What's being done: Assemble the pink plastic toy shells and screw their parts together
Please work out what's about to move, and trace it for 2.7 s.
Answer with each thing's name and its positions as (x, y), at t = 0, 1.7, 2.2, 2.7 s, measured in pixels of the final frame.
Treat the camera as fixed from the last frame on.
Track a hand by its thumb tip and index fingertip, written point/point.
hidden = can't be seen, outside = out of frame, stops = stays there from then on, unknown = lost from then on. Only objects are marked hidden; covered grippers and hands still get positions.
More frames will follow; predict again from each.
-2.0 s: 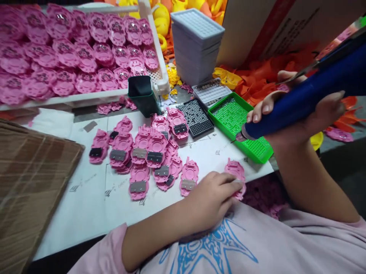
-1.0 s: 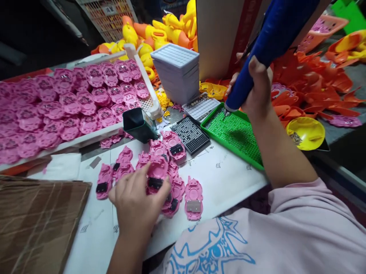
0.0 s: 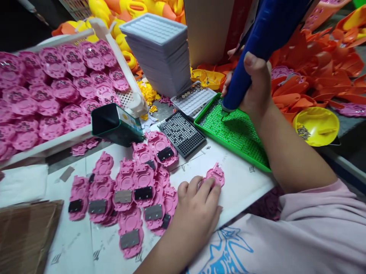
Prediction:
pink toy shell with gray plate: (213, 183) (208, 169) stops
left hand: (217, 203)/(221, 187) (212, 185)/(213, 177) stops

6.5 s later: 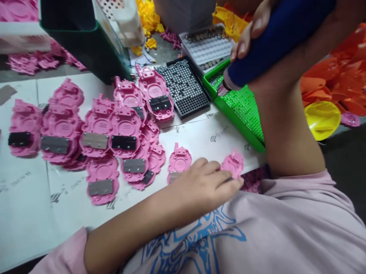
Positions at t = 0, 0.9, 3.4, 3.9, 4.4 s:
blue electric screwdriver: hidden outside (220, 60) hidden hidden
pink toy shell with gray plate: (179, 167) (183, 165) (198, 140) stops
left hand: (226, 190)/(237, 181) (176, 177)/(183, 172) (201, 157)/(205, 147) stops

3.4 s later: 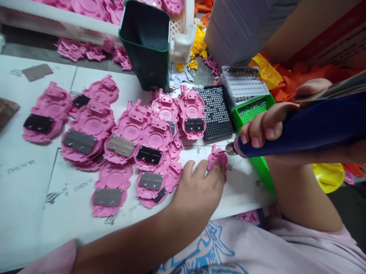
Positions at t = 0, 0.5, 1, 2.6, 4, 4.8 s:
blue electric screwdriver: (309, 129) hidden hidden outside hidden (329, 141)

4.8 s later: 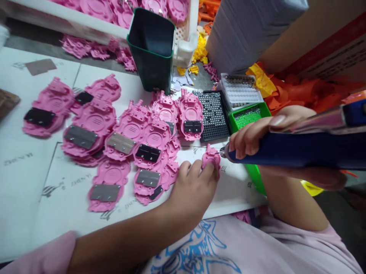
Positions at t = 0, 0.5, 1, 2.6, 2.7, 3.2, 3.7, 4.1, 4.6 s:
blue electric screwdriver: (300, 146) outside outside outside outside (329, 125) (312, 135) (330, 138) (360, 102)
pink toy shell with gray plate: (210, 164) (211, 163) (249, 224) hidden hidden hidden hidden hidden hidden
pink toy shell with black plate: (191, 116) (191, 116) (191, 116) (216, 171) (216, 169) (213, 164) stops
left hand: (210, 179)/(214, 171) (212, 185)/(213, 172) (231, 220)/(241, 204) (216, 189)/(223, 175) (216, 187)/(222, 174) (213, 181)/(219, 171) stops
right hand: (329, 177)/(280, 127) (365, 161)/(311, 112) outside outside/(350, 56) outside/(343, 60) outside/(311, 94) (330, 153)/(303, 110) (313, 169)/(281, 124) outside/(358, 67)

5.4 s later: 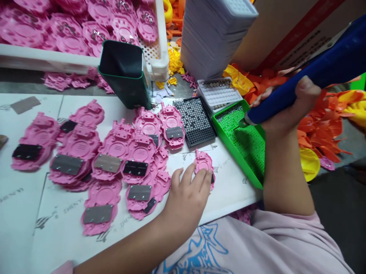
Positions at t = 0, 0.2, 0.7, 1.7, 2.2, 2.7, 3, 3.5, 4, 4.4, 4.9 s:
blue electric screwdriver: (309, 80) (312, 80) (294, 110) (240, 147) (269, 129) (316, 89) (337, 70) (339, 65) (327, 89) (298, 113) (316, 83)
pink toy shell with black plate: (204, 169) (204, 169) (204, 168) (205, 167) (204, 169) (234, 206) (234, 206) (234, 206) (234, 206) hidden hidden
pink toy shell with gray plate: (172, 127) (172, 127) (172, 127) (172, 127) (172, 127) (172, 127) (172, 123) (205, 155) (225, 194) (208, 171) (207, 172)
left hand: (207, 187)/(210, 173) (208, 186)/(210, 173) (209, 186)/(211, 173) (207, 185)/(212, 174) (207, 187)/(211, 176) (211, 181)/(214, 163) (181, 145)/(186, 128) (208, 176)/(215, 164) (226, 216)/(233, 205) (213, 192)/(218, 180) (212, 192)/(218, 180)
right hand: (300, 81)/(286, 75) (308, 80)/(288, 77) outside/(309, 70) (264, 176)/(228, 131) (350, 154)/(265, 105) unknown

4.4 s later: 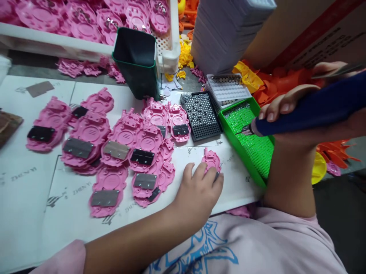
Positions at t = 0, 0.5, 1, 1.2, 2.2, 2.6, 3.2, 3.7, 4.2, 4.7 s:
blue electric screwdriver: (315, 108) (337, 77) (339, 74) (339, 79) (330, 79) (338, 85) (331, 78) (333, 81) (328, 79) (327, 79)
right hand: outside/(317, 71) (329, 80)/(300, 68) (326, 81)/(303, 72) (358, 77)/(317, 65) (323, 82)/(300, 75) outside/(324, 60) (328, 81)/(294, 73) (350, 78)/(310, 67) (328, 80)/(294, 72) (322, 82)/(290, 70)

